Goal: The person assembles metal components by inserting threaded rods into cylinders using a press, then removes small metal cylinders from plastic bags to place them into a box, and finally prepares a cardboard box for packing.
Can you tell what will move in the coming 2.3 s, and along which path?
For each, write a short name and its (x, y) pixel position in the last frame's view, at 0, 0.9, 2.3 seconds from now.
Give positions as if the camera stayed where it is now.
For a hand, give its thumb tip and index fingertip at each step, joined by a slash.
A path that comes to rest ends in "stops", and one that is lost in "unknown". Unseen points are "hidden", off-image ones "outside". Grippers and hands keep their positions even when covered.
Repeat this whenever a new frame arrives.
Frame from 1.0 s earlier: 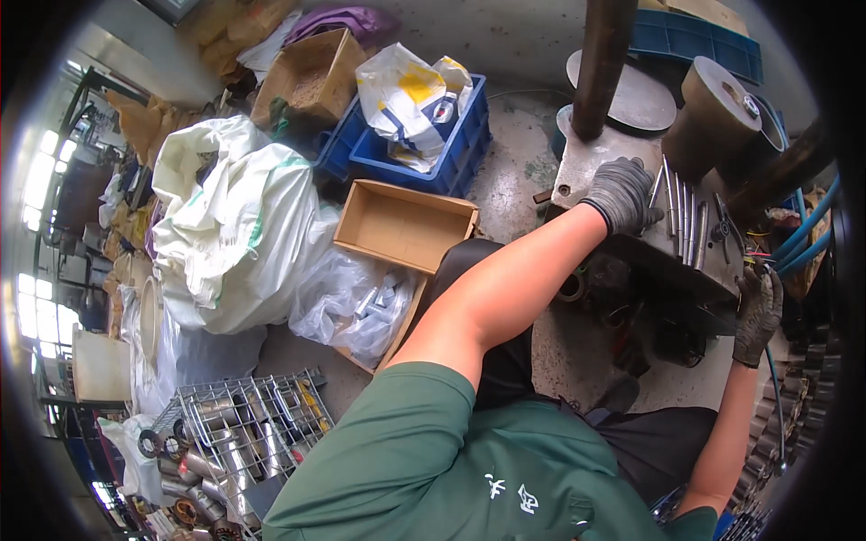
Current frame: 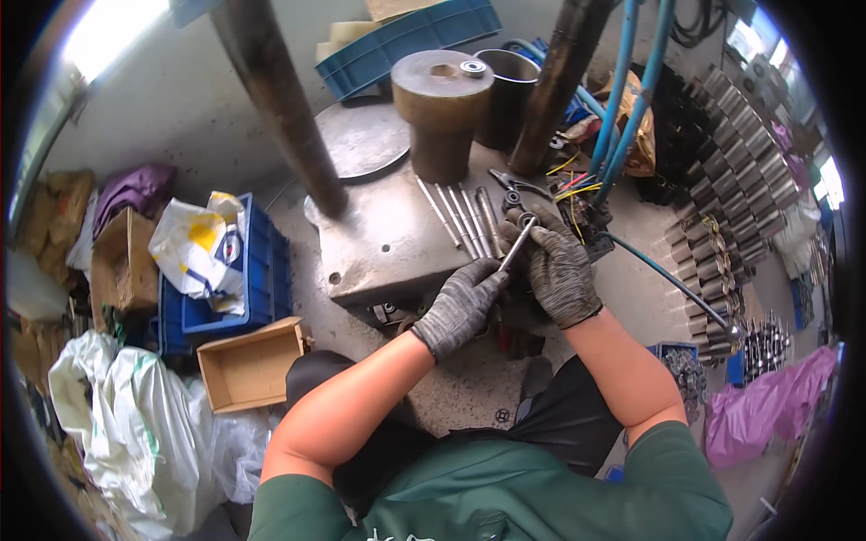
silver metal rod: (517, 245) (506, 260) hidden
left hand: (505, 275)/(511, 270) (496, 287)/(500, 276) (398, 218)/(395, 208)
right hand: (538, 231)/(527, 208) (528, 236)/(512, 224) (566, 240)/(565, 225)

